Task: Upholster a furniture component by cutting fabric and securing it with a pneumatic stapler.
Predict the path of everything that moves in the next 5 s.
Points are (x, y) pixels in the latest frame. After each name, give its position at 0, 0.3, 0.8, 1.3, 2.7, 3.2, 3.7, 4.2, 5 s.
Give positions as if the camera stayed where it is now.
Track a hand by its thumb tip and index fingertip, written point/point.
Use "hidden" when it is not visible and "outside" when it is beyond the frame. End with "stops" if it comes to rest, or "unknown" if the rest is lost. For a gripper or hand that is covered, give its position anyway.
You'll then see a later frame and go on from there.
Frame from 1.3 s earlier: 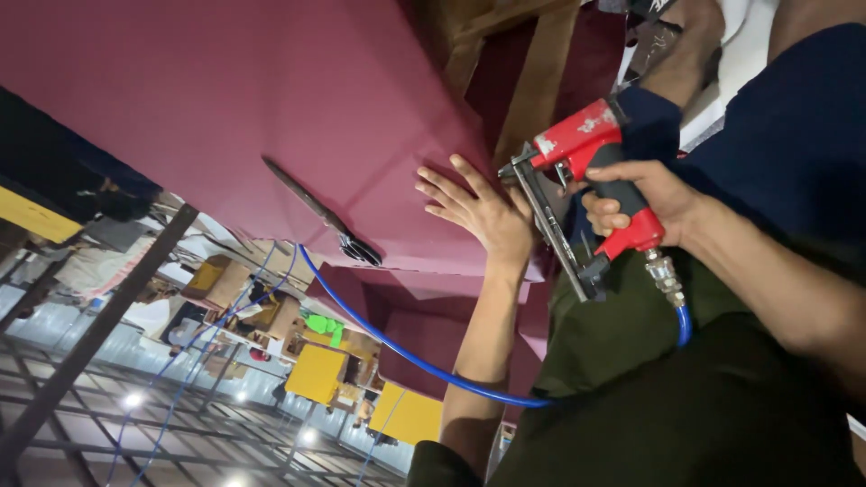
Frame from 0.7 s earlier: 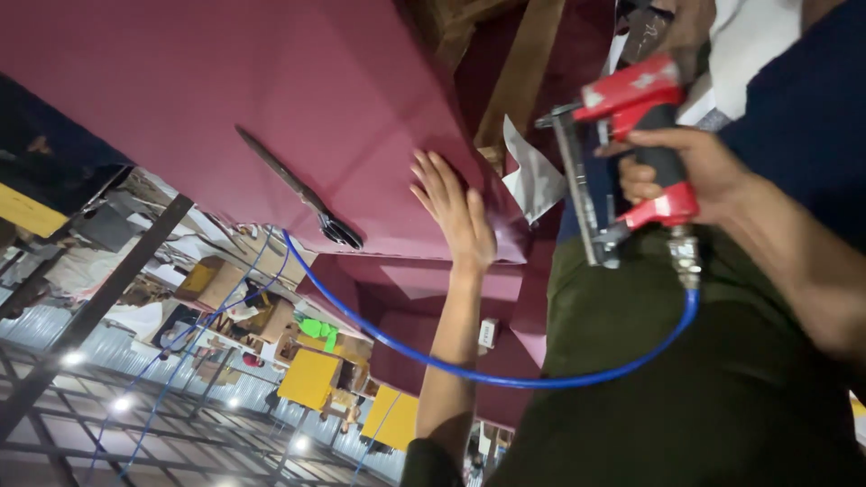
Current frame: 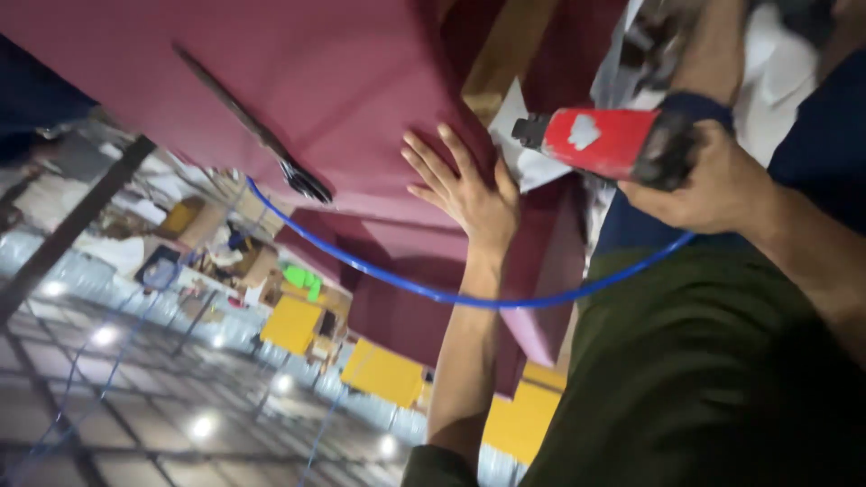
red pneumatic stapler: (609, 145) (555, 185) (570, 169) (556, 181) (572, 98) (556, 107) (626, 47) outside outside
left hand: (503, 156)/(441, 125) (505, 150)/(437, 122) (509, 190)/(422, 124) (506, 203)/(424, 123) (490, 114)/(408, 87) (485, 124)/(401, 98) (434, 2)/outside (450, 17)/outside (449, 5)/outside
right hand: (622, 191)/(624, 163) (580, 208)/(570, 172) (600, 205)/(591, 175) (589, 215)/(564, 179) (585, 101)/(583, 121) (566, 109)/(549, 135) (641, 47)/(590, 75) outside/(520, 9) outside

